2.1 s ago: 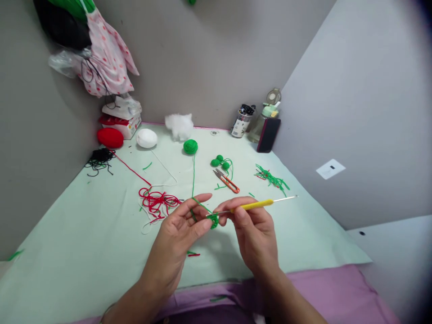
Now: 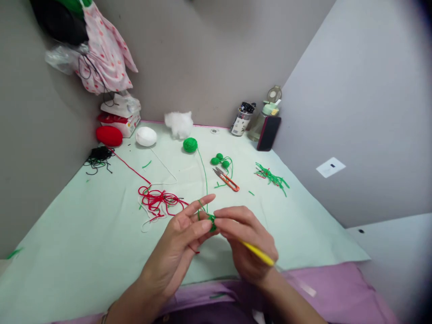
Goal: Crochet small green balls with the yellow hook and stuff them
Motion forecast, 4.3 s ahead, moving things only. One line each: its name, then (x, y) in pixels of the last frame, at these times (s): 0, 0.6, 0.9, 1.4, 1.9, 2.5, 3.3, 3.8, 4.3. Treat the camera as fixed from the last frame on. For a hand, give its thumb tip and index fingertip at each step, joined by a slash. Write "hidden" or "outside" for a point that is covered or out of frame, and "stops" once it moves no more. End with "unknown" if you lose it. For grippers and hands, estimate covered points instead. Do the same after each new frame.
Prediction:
yellow crochet hook: (255, 250) (255, 222) (256, 205) (252, 216) (260, 203) (254, 212) (257, 207) (265, 212) (265, 249)
small green crochet piece: (212, 223) (214, 222) (209, 223) (210, 219) (205, 213) (212, 220) (213, 219) (211, 220) (217, 225)
left hand: (214, 215)/(212, 194) (215, 216)/(210, 191) (217, 224)/(213, 192) (218, 217)/(210, 194) (209, 206)/(203, 186) (215, 211)/(206, 187) (217, 217)/(208, 192) (214, 215)/(208, 193) (220, 221)/(211, 191)
right hand: (225, 230)/(213, 224) (225, 219)/(218, 218) (238, 208)/(230, 210) (226, 212)/(217, 211) (232, 207)/(225, 206) (230, 209)/(223, 209) (232, 207)/(223, 207) (239, 212)/(229, 213) (233, 230)/(221, 225)

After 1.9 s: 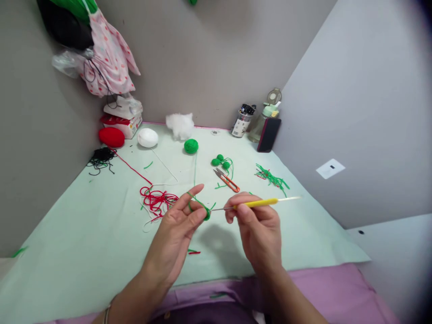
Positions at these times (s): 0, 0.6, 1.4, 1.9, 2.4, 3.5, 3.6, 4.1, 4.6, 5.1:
yellow crochet hook: (259, 203) (254, 212) (256, 207) (264, 212) (264, 248) (263, 252) (263, 234) (245, 267) (258, 215) (267, 218)
small green crochet piece: (206, 213) (212, 220) (213, 219) (212, 220) (218, 225) (209, 217) (207, 217) (210, 221) (214, 225) (204, 217)
left hand: (210, 206)/(203, 187) (215, 211)/(206, 188) (217, 217)/(209, 193) (214, 215)/(209, 194) (220, 221)/(211, 192) (209, 217)/(204, 197) (209, 218)/(204, 199) (214, 213)/(206, 189) (217, 220)/(212, 195) (212, 212)/(212, 196)
right hand: (232, 207)/(225, 206) (230, 210)/(223, 209) (232, 207)/(223, 207) (239, 212)/(229, 213) (232, 229)/(221, 225) (228, 231)/(217, 229) (228, 228)/(217, 226) (222, 236)/(213, 228) (234, 215)/(226, 216) (233, 215)/(225, 213)

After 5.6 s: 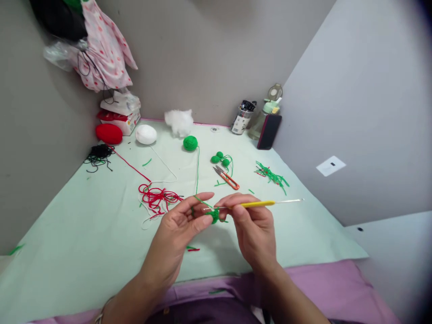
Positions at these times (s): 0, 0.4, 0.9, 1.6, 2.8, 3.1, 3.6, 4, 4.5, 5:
yellow crochet hook: (257, 204) (259, 200) (259, 202) (268, 239) (254, 208) (255, 203) (259, 249) (230, 257) (256, 221) (253, 213)
right hand: (233, 204)/(226, 205) (238, 201)/(229, 204) (238, 201)/(229, 205) (234, 225)/(221, 221) (233, 207)/(224, 208) (234, 205)/(223, 206) (226, 229)/(215, 223) (219, 230)/(205, 223) (222, 217)/(212, 212) (228, 210)/(220, 209)

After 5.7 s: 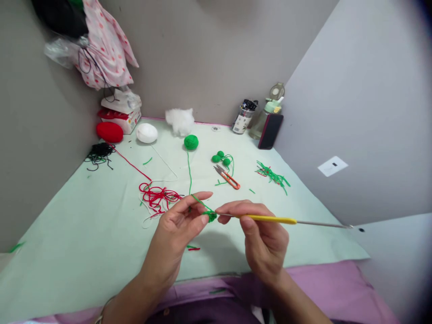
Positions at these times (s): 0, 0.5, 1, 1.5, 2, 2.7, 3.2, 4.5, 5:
yellow crochet hook: (269, 219) (268, 238) (265, 214) (269, 214) (268, 213) (263, 215) (271, 216) (262, 205) (251, 270)
left hand: (210, 213)/(210, 195) (210, 211)/(206, 193) (217, 214)/(214, 196) (214, 211)/(210, 206) (214, 212)/(210, 211) (217, 214)/(214, 213) (214, 213)/(210, 212) (215, 215)/(210, 193) (213, 215)/(203, 191)
right hand: (241, 217)/(230, 213) (234, 224)/(224, 219) (239, 209)/(227, 207) (245, 211)/(233, 211) (243, 210)/(232, 210) (238, 212)/(228, 211) (246, 213)/(235, 212) (240, 208)/(231, 211) (220, 233)/(209, 229)

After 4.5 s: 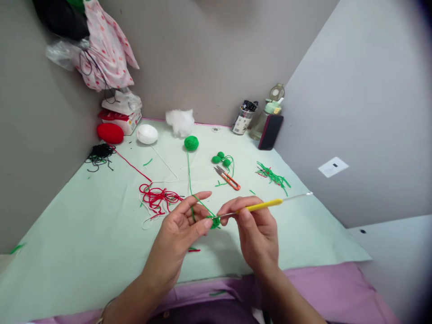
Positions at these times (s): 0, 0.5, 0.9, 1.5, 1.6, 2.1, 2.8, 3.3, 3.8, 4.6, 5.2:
yellow crochet hook: (263, 205) (252, 271) (272, 222) (271, 212) (258, 211) (263, 206) (266, 250) (270, 224) (248, 248) (256, 206) (250, 197)
small green crochet piece: (215, 222) (210, 220) (207, 217) (208, 215) (214, 219) (212, 221) (213, 220) (207, 218) (212, 224) (215, 221) (211, 225)
left hand: (215, 216)/(210, 194) (214, 216)/(204, 192) (212, 212)/(212, 193) (212, 207)/(213, 193) (214, 210)/(212, 193) (213, 213)/(211, 194) (213, 216)/(208, 197) (210, 210)/(210, 192) (213, 210)/(213, 193) (215, 213)/(210, 190) (216, 218)/(216, 195)
right hand: (240, 208)/(232, 212) (221, 234)/(209, 230) (238, 217)/(228, 214) (238, 211)/(229, 208) (234, 209)/(225, 209) (239, 208)/(227, 209) (232, 233)/(218, 228) (238, 219)/(227, 214) (226, 224)/(213, 219) (232, 209)/(222, 209) (236, 201)/(227, 208)

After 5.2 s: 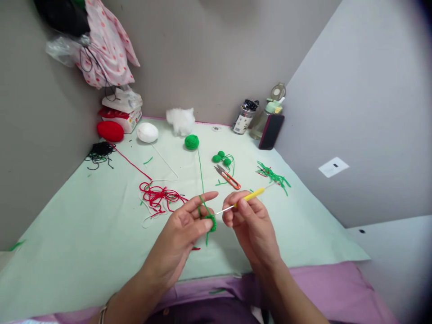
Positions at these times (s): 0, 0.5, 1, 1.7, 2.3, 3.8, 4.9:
yellow crochet hook: (251, 196) (257, 199) (276, 232) (253, 253) (265, 206) (262, 179) (211, 181)
small green crochet piece: (211, 223) (214, 219) (214, 221) (213, 223) (209, 220) (208, 217) (193, 180)
left hand: (217, 217)/(217, 194) (214, 213)/(211, 192) (214, 214)/(211, 194) (215, 212)/(216, 194) (212, 212)/(210, 194) (215, 207)/(220, 179) (196, 168)/(193, 174)
right hand: (237, 200)/(228, 207) (239, 200)/(230, 206) (241, 223)/(230, 220) (226, 227)/(213, 223) (242, 208)/(233, 210) (249, 176)/(236, 189) (199, 165)/(200, 180)

